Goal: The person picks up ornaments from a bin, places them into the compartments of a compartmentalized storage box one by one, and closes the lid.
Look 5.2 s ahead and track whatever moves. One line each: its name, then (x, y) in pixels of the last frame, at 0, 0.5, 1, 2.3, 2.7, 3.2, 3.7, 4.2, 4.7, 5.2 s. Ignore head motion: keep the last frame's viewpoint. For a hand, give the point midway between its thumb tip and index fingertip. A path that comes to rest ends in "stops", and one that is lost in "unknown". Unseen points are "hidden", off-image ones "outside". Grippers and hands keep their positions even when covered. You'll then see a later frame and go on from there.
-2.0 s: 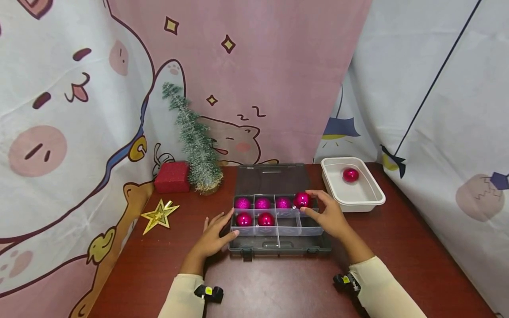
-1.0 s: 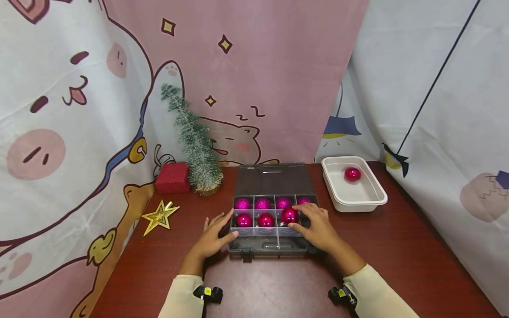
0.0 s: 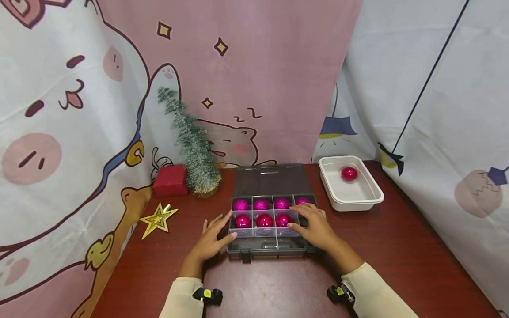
shiny pink ball ornament: (348, 174) (348, 174) (348, 174) (347, 172) (345, 177) (341, 179) (330, 173) (330, 174) (336, 179) (338, 181)
right hand: (295, 218) (300, 212) (326, 188) (350, 172) (350, 173) (350, 175) (345, 175) (338, 175) (343, 178) (345, 181)

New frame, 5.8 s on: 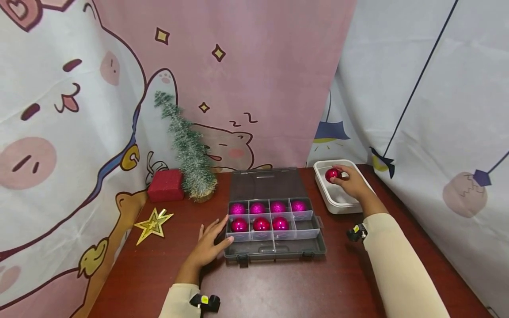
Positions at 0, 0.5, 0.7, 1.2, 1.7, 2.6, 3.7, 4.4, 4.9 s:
shiny pink ball ornament: (332, 175) (336, 177) (336, 180) (326, 196) (314, 208) (306, 217) (303, 223) stops
left hand: (236, 227) (236, 227) (236, 227) (235, 227) (236, 228) (235, 227) (236, 227) (231, 215) (236, 209)
right hand: (338, 174) (340, 176) (338, 179) (329, 194) (321, 207) (314, 216) (312, 220) (315, 208) (314, 199)

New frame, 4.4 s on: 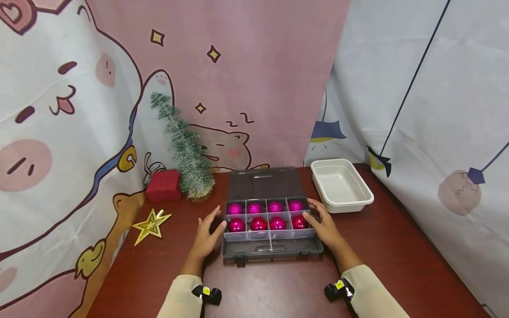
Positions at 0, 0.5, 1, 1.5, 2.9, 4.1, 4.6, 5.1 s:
left hand: (228, 215) (233, 208) (233, 204) (233, 204) (233, 203) (236, 204) (226, 205) (230, 206)

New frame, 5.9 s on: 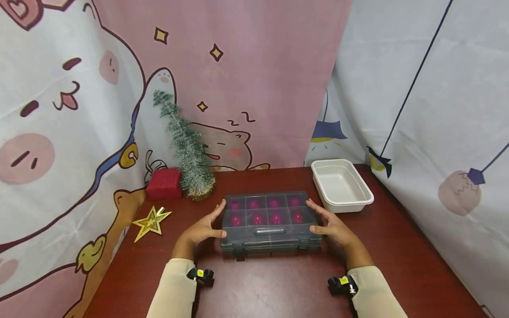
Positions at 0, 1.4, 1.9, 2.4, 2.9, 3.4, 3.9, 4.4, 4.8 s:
left hand: (233, 217) (248, 226) (248, 228) (244, 236) (245, 237) unknown
right hand: (313, 216) (304, 230) (308, 233) stops

